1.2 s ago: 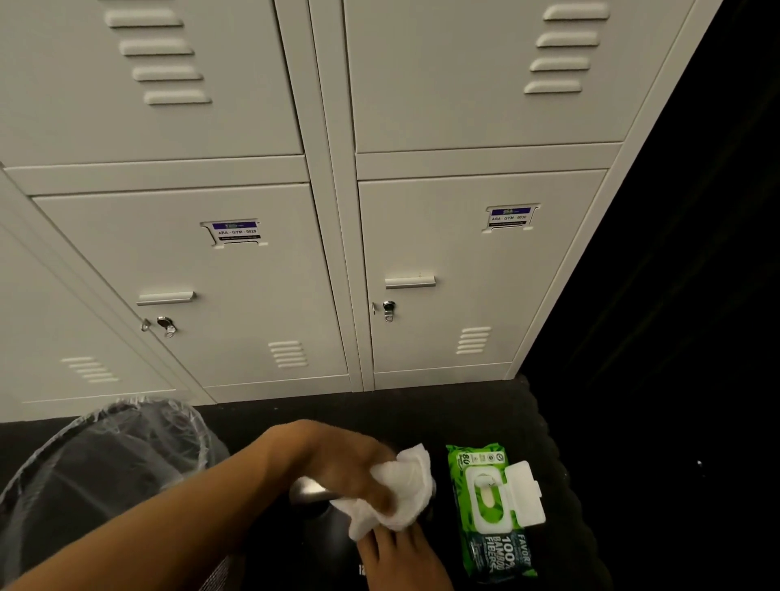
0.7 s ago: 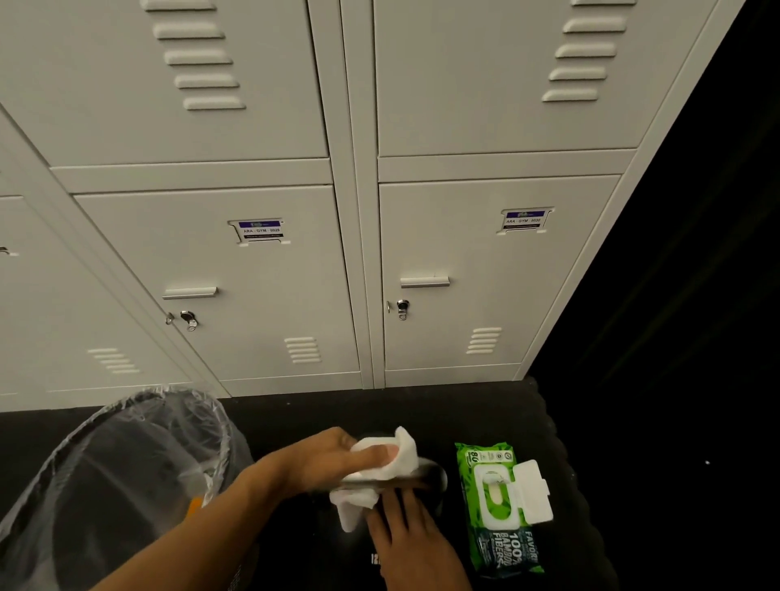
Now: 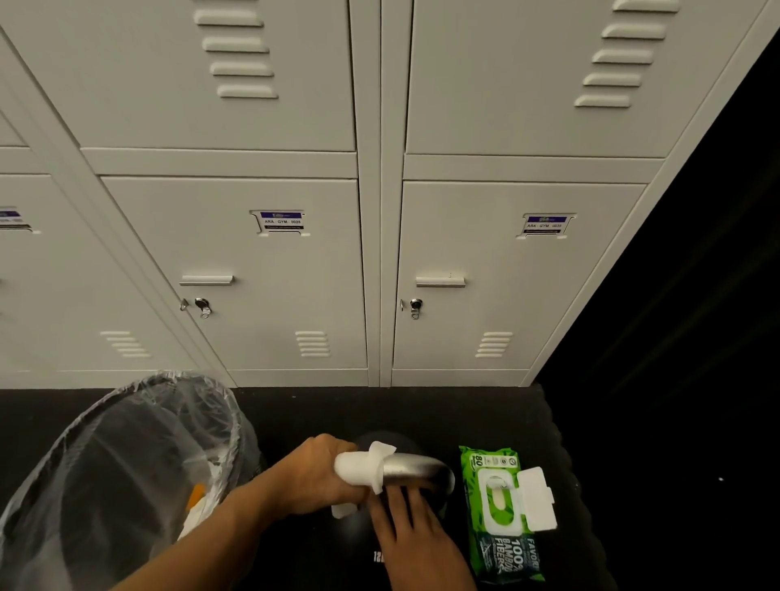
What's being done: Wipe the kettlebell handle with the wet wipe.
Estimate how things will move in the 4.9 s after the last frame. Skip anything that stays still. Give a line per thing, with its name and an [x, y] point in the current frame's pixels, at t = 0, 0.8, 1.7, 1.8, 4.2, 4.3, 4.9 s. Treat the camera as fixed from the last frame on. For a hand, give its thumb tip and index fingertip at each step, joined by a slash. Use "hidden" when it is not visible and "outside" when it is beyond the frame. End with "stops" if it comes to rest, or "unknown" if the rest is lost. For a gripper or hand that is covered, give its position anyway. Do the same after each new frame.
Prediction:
white wet wipe: [363, 469] [350, 468] [394, 470] [396, 470] hidden hidden hidden
left hand: [372, 498]/[370, 472] [351, 483]/[347, 457] [396, 492]/[383, 466] [393, 495]/[382, 468] unknown
right hand: [392, 527]/[380, 492] [404, 507]/[392, 472] [374, 570]/[383, 500] outside/[377, 510] unknown

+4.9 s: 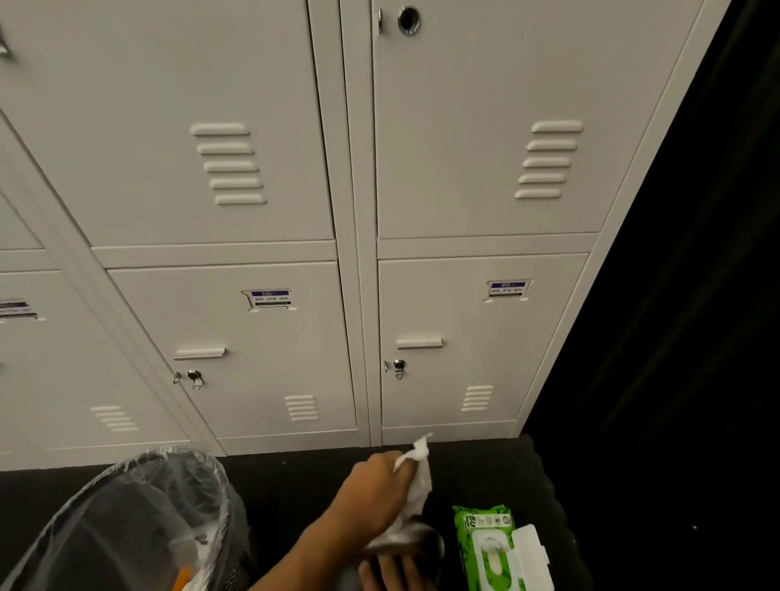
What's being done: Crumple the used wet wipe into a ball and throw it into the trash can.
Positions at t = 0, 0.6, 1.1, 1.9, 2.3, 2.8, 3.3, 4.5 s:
white wet wipe: hidden [359, 509] [369, 439] [299, 350] [199, 334] [268, 361] [266, 374] [55, 419]

